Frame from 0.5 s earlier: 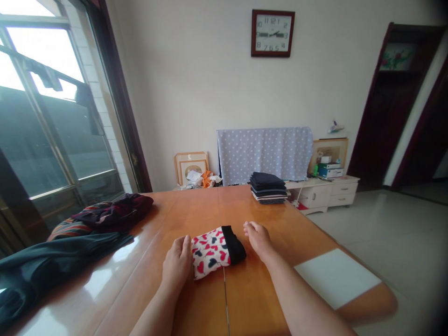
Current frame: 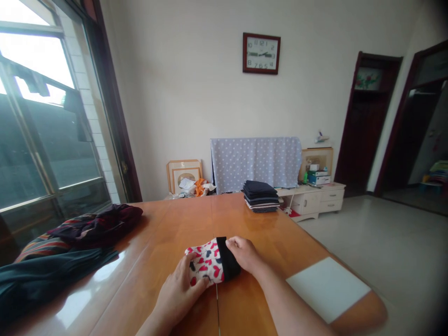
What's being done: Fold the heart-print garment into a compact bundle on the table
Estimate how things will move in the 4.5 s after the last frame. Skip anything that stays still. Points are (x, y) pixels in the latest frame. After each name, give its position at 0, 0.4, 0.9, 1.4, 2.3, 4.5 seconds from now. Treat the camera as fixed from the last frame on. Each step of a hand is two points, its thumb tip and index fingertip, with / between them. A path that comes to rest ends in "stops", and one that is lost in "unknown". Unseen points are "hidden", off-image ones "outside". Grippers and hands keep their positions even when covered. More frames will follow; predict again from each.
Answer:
heart-print garment with black trim: (212, 261) (215, 262) (216, 294) (213, 305) (225, 277) (225, 277)
right hand: (229, 241)/(229, 247) (233, 233)/(234, 244) (234, 233)/(231, 243) (227, 257)/(232, 258) (243, 235)/(242, 238) unknown

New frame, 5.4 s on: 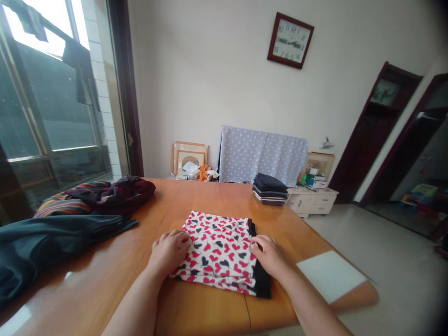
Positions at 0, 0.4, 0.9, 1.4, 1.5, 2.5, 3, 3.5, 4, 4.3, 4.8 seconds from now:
heart-print garment with black trim: (220, 250) (221, 252) (219, 250) (217, 251) (218, 250) (227, 251) (226, 251) (226, 249) (225, 240) (227, 250) (224, 245)
left hand: (189, 243)/(191, 243) (189, 243)/(192, 243) (189, 243)/(192, 242) (186, 239)/(188, 237) (182, 235)/(182, 233) (185, 237)/(185, 240) (202, 246)/(200, 250) (222, 303)/(218, 271) (198, 270)/(206, 263) (197, 264)/(198, 263) (205, 223)/(200, 227)
right hand: (254, 248)/(251, 242) (255, 248)/(251, 242) (255, 246)/(252, 242) (265, 243)/(262, 245) (263, 247)/(263, 253) (273, 259)/(277, 266) (278, 295)/(268, 275) (276, 285)/(265, 280) (272, 259)/(268, 261) (278, 255)/(277, 259) (258, 222)/(260, 227)

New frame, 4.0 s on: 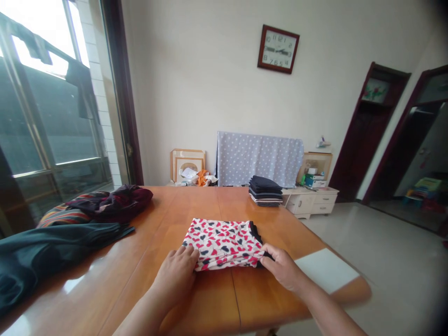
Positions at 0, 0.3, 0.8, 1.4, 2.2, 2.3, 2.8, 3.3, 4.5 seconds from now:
left hand: (191, 272)/(199, 265) (188, 266)/(190, 265) (199, 226)/(194, 231) (196, 227)/(194, 225) (212, 238)/(212, 231) (212, 239)/(211, 231) (216, 244)/(209, 229) stops
right hand: (261, 258)/(257, 261) (267, 254)/(266, 258) (250, 224)/(253, 228) (253, 227)/(251, 222) (253, 222)/(253, 219) (254, 221)/(253, 218) (257, 218)/(258, 215) (233, 229)/(234, 221) unknown

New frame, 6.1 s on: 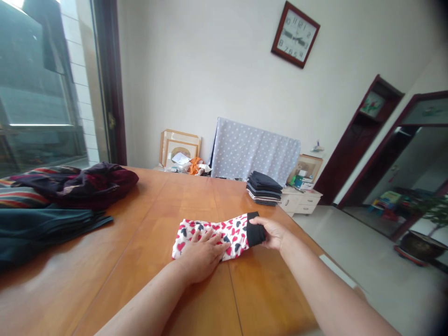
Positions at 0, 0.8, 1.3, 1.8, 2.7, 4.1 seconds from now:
heart-print garment with black trim: (220, 238) (217, 237) (222, 240) (225, 238) (217, 234) (200, 241)
left hand: (223, 254)/(231, 247) (221, 256)/(230, 252) (226, 258)/(234, 253) (232, 247)/(228, 254) (240, 263)/(236, 238) (186, 213)/(190, 209)

